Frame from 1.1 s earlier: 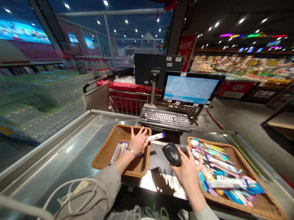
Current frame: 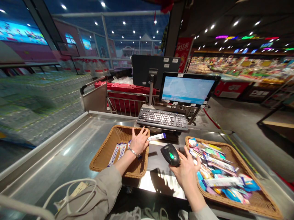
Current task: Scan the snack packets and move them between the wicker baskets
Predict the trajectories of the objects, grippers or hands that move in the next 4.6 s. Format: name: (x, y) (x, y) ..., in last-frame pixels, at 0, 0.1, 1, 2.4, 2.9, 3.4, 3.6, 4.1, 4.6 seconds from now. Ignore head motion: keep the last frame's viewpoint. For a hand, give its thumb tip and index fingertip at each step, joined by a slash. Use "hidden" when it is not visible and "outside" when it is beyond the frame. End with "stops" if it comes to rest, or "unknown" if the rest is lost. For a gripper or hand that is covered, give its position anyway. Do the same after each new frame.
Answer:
black handheld barcode scanner: (170, 155) (171, 154) (190, 157) (233, 170) (249, 178) (255, 181) (253, 179) (231, 162) (202, 151)
white and purple snack packet: (156, 137) (156, 137) (177, 138) (226, 147) (241, 151) (255, 153) (243, 150) (243, 150) hidden
left hand: (149, 140)/(150, 138) (149, 139)/(150, 138) (162, 140)/(163, 138) (192, 146)/(193, 144) (201, 148)/(202, 146) (213, 152)/(213, 146) (210, 150)/(211, 145) (192, 148)/(194, 139) (160, 143)/(161, 137)
right hand: (174, 161)/(172, 158) (174, 162)/(172, 158) (190, 162)/(191, 157) (232, 174)/(236, 171) (247, 181)/(248, 181) (254, 185)/(254, 184) (251, 182)/(251, 183) (228, 165)/(232, 166) (199, 153)/(201, 154)

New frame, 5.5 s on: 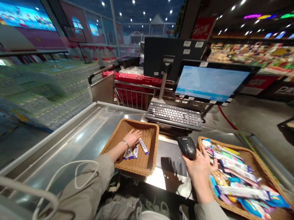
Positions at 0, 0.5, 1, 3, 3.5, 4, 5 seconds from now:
black handheld barcode scanner: (187, 147) (188, 150) (188, 152) (190, 153) (189, 151) (189, 151) (197, 156)
white and purple snack packet: (143, 145) (143, 145) hidden (140, 143) (141, 140) (144, 132) (180, 134)
right hand: (185, 151)/(188, 151) (186, 155)/(188, 155) (186, 155)/(190, 159) (188, 157)/(191, 160) (187, 156)/(189, 159) (188, 156)/(189, 156) (199, 164)/(199, 158)

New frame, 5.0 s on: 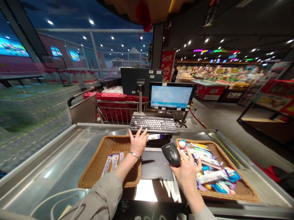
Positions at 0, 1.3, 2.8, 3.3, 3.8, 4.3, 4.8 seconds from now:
black handheld barcode scanner: (171, 154) (175, 154) (221, 168) (242, 180) (251, 187) (237, 177) (206, 158)
white and purple snack packet: (153, 137) (163, 136) (198, 146) (209, 152) (218, 156) (209, 156) hidden
left hand: (148, 138)/(150, 135) (158, 137)/(160, 134) (189, 144)/(192, 143) (199, 149)/(202, 148) (210, 153)/(212, 152) (200, 149)/(202, 144) (174, 145)/(175, 139)
right hand: (173, 160)/(173, 156) (176, 161)/(176, 155) (218, 172)/(222, 170) (239, 184)/(242, 183) (247, 189)/(247, 192) (234, 179)/(236, 181) (202, 161)/(205, 162)

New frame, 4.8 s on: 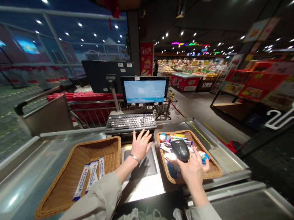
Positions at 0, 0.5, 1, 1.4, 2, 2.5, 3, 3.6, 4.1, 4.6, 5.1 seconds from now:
black handheld barcode scanner: (181, 150) (157, 149) (142, 152) (138, 156) (140, 157) (140, 157) (141, 158) (143, 158) (141, 156) (138, 153) (133, 153)
white and purple snack packet: (102, 167) (102, 167) (102, 167) (102, 167) (100, 176) (105, 167) (107, 169) (106, 174) (108, 156) (107, 146) (114, 141)
left hand: (152, 142)/(152, 136) (124, 149)/(126, 144) (102, 160)/(105, 155) (99, 164)/(104, 161) (103, 167)/(101, 170) (103, 167)/(102, 165) (102, 171)/(103, 167) (102, 170)/(102, 170) (102, 161)/(105, 154) (101, 152)/(104, 147) (109, 147)/(112, 140)
right hand: (177, 154)/(180, 153) (154, 153)/(158, 151) (140, 159)/(143, 156) (137, 162)/(140, 159) (138, 164)/(142, 164) (138, 163)/(142, 163) (139, 164)/(144, 164) (141, 164)/(145, 164) (139, 162)/(143, 161) (138, 159)/(140, 156) (136, 158)/(135, 155)

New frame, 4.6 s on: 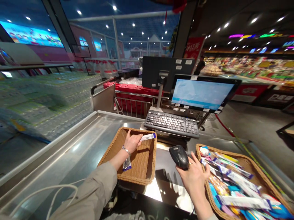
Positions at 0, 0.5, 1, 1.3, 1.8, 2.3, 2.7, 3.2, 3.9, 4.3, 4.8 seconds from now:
black handheld barcode scanner: (179, 156) (175, 154) (178, 156) (179, 156) (180, 157) (187, 158) (206, 166) (236, 180) (283, 210) outside outside
white and purple snack packet: (148, 137) (158, 136) (164, 137) (167, 137) (168, 138) (174, 138) (187, 141) (209, 150) (233, 163) (248, 172) (248, 178)
left hand: (141, 140)/(143, 136) (150, 139)/(153, 134) (157, 138)/(161, 134) (159, 139)/(162, 135) (161, 139)/(164, 135) (166, 139)/(169, 135) (178, 142)/(182, 138) (198, 147)/(202, 144) (218, 158)/(226, 157) (232, 164)/(239, 164) (236, 166)/(241, 162)
right hand: (179, 163)/(180, 161) (178, 162)/(176, 158) (180, 163)/(179, 158) (182, 164)/(180, 159) (183, 165)/(181, 161) (189, 166)/(188, 162) (206, 170)/(207, 169) (231, 183)/(235, 184) (276, 213)/(277, 215) outside outside

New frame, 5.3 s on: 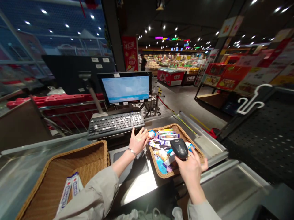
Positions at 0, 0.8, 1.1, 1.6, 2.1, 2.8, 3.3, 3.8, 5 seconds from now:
black handheld barcode scanner: (179, 149) (145, 145) (134, 150) (125, 154) (124, 154) (126, 152) (126, 153) (128, 152) (127, 154)
white and purple snack packet: (76, 185) (76, 185) (76, 185) (76, 185) (84, 180) (93, 175) (92, 180) (92, 179) (90, 149)
left hand: (148, 138)/(150, 134) (109, 152)/(111, 149) (90, 163)/(93, 160) (76, 183)/(79, 179) unknown
right hand: (177, 153)/(179, 155) (144, 150)/(147, 150) (133, 156)/(137, 154) (124, 161)/(128, 158) (123, 160)/(127, 157) (125, 159)/(128, 156) (125, 159)/(128, 157) (127, 158)/(130, 155) (128, 161)/(129, 156)

